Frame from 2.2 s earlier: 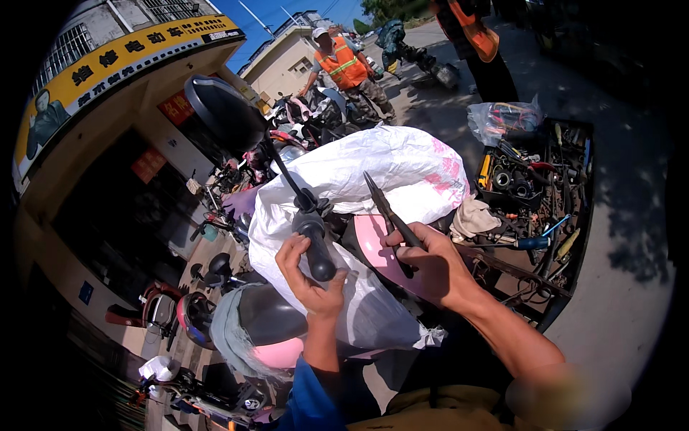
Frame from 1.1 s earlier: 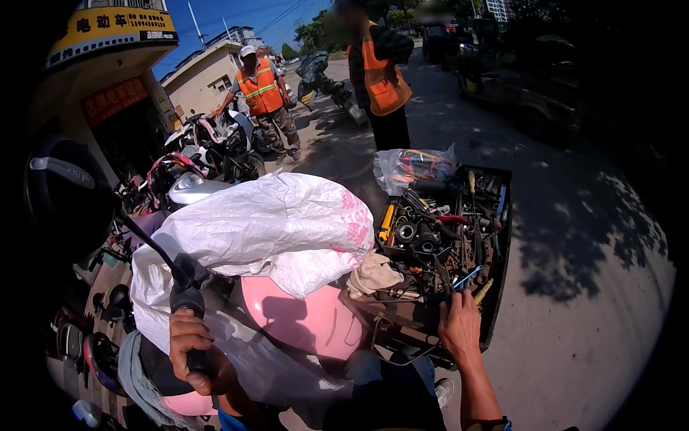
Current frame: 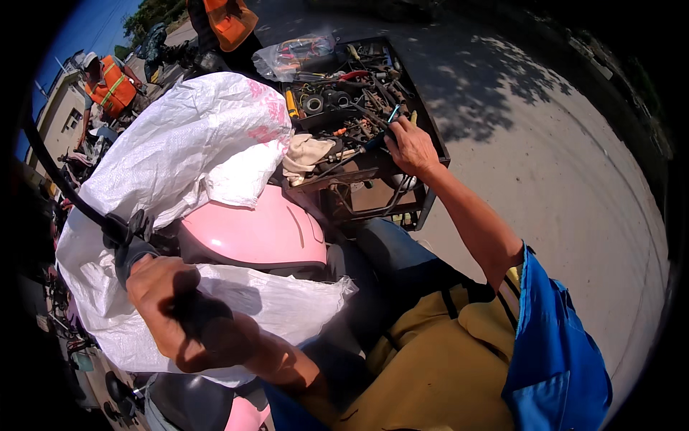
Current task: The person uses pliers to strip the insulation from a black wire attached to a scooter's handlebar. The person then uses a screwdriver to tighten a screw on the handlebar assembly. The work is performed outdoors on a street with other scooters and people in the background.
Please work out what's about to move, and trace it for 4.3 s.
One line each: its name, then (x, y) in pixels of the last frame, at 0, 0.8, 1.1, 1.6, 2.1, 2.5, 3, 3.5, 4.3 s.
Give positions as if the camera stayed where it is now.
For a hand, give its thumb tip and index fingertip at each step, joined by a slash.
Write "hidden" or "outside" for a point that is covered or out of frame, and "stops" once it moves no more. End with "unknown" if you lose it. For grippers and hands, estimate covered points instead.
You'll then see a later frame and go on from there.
dark long-nose pliers: (379, 122) (379, 116) (380, 113) (394, 95) (400, 99) (391, 104) (394, 100) (394, 103) (400, 106)
metal cart full of tools: (355, 124) (360, 120) (365, 116) (367, 109) (351, 110) (348, 112) (354, 108) stops
left hand: (196, 308)/(186, 268) (163, 330)/(152, 271) (149, 311)/(127, 278) (142, 330)/(113, 347) (210, 338)/(190, 300) (194, 350)/(186, 300) (276, 315)/(253, 313) (331, 292)/(324, 291) (334, 308)/(326, 303)
right hand: (387, 137)/(392, 129) (384, 133)/(389, 125) (387, 130)/(392, 123) (399, 105)/(403, 98) (405, 111)/(407, 102) (398, 114)/(400, 108) (399, 112)/(400, 105) (396, 112)/(398, 108) (406, 115)/(406, 105)

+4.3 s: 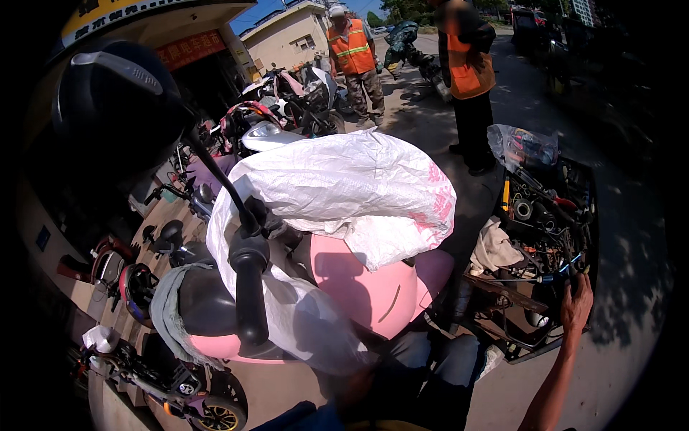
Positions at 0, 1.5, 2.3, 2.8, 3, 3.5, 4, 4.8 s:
left hand: (373, 376)/(374, 367) (366, 374)/(365, 371) (368, 368)/(365, 366) (367, 376)/(365, 374) (376, 372)/(372, 369) (385, 365)/(379, 366) (445, 401)/(453, 398) outside
right hand: (570, 283)/(579, 272) (569, 287)/(577, 277) (569, 287)/(575, 282) (567, 290)/(576, 284) (568, 286)/(575, 282) (568, 280)/(574, 279) (570, 272)/(578, 269) (575, 270)/(584, 267)

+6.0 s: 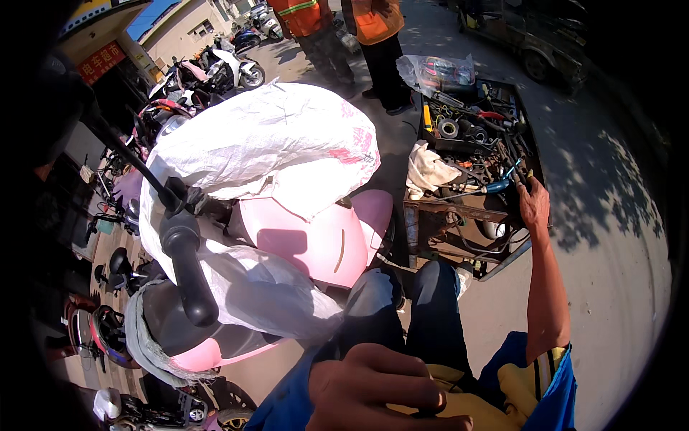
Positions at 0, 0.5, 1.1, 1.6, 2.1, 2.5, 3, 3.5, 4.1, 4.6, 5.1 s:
dark long-nose pliers: (521, 176) (521, 173) (521, 171) (526, 158) (277, 251) (240, 256) (217, 261) (209, 253) (218, 254) (220, 257) (217, 249)
left hand: outside outside (231, 417)/(232, 408) (160, 283)/(170, 246) (158, 274)/(175, 238) (159, 273)/(175, 241) (159, 273)/(175, 241) (158, 274)/(176, 244) (164, 269)/(174, 244) (160, 275)/(174, 242) (160, 273)/(176, 238)
right hand: (520, 183)/(528, 180) (520, 182)/(527, 179) (523, 179)/(530, 177) (531, 164)/(521, 162) (288, 262)/(279, 280) (251, 266)/(243, 284) (225, 248)/(223, 271) (223, 238)/(214, 256) (225, 239)/(218, 257) (219, 249)/(220, 267) (207, 244)/(219, 255)

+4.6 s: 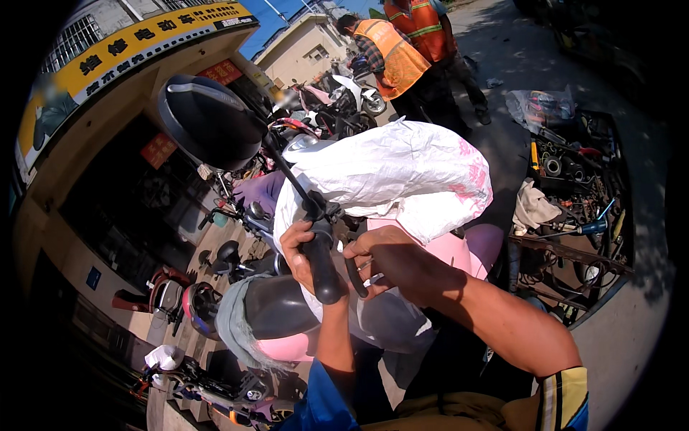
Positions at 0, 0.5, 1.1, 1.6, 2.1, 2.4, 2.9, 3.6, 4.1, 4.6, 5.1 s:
dark long-nose pliers: (351, 254) (349, 248) (346, 250) (340, 246) (344, 247) (348, 251) (353, 243) (355, 252) (350, 253) (351, 252) (341, 245)
right hand: (352, 247)/(348, 262) (343, 242)/(350, 254) (349, 239)/(345, 254) (345, 234)/(344, 250) (345, 240)/(341, 254) (350, 248)/(350, 261) (358, 248)/(354, 256) (357, 252)/(353, 263) (345, 253)/(343, 267) (335, 243)/(334, 262) (335, 241)/(339, 258)

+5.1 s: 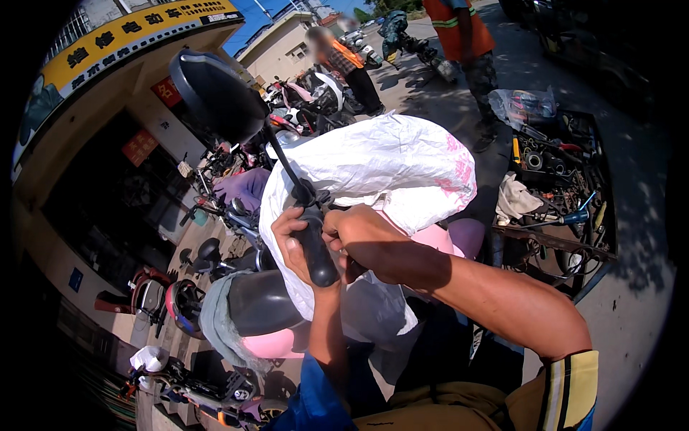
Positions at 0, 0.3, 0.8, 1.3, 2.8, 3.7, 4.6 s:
dark long-nose pliers: (333, 232) (333, 225) (354, 223) (370, 216) (341, 222) (337, 230) (339, 229)
left hand: (292, 244)/(307, 228) (292, 238)/(307, 223) (292, 234)/(309, 219) (292, 235)/(311, 216) (332, 230)/(307, 219) (296, 236)/(309, 222) (293, 235)/(308, 223)
right hand: (327, 228)/(330, 245) (329, 221)/(329, 240) (338, 195)/(340, 222) (373, 228)/(370, 242) (350, 209)/(347, 224) (346, 222)/(331, 230) (343, 230)/(334, 237)

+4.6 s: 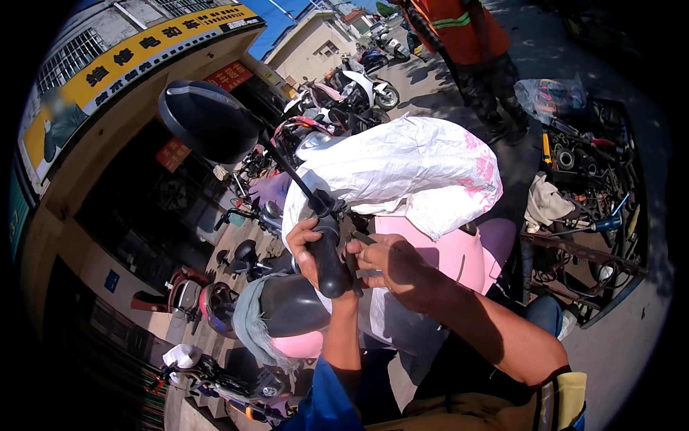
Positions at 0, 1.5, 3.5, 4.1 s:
right hand: (356, 245)/(348, 251) (353, 240)/(348, 250) (368, 255)/(397, 265) (365, 263)/(393, 263)

